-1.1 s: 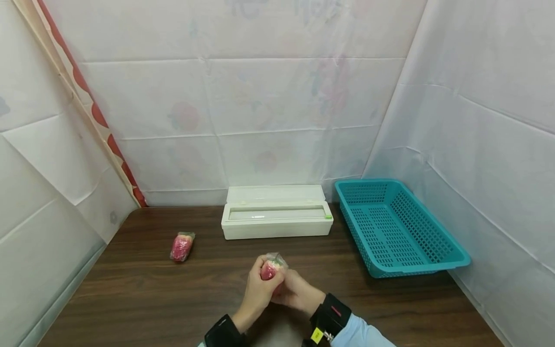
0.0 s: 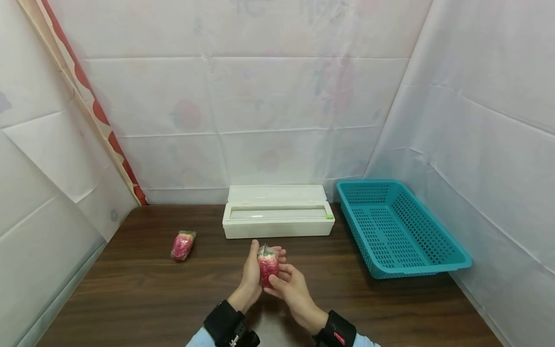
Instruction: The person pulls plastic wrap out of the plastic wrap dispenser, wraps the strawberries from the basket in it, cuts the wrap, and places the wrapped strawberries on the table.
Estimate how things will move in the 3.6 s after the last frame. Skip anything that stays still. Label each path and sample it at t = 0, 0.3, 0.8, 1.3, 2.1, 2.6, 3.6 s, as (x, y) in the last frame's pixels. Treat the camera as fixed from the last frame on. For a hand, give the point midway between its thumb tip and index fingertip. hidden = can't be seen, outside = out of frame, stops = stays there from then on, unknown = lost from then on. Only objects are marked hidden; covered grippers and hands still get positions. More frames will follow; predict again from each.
plastic-wrapped red strawberry: (268, 265) (267, 264) (262, 273) (263, 272) (259, 262) (255, 266) hidden
left hand: (260, 245) (256, 248) (257, 245) (251, 251) (249, 254) (243, 252) unknown
right hand: (263, 272) (263, 274) (258, 278) (258, 283) (252, 277) (252, 270) unknown

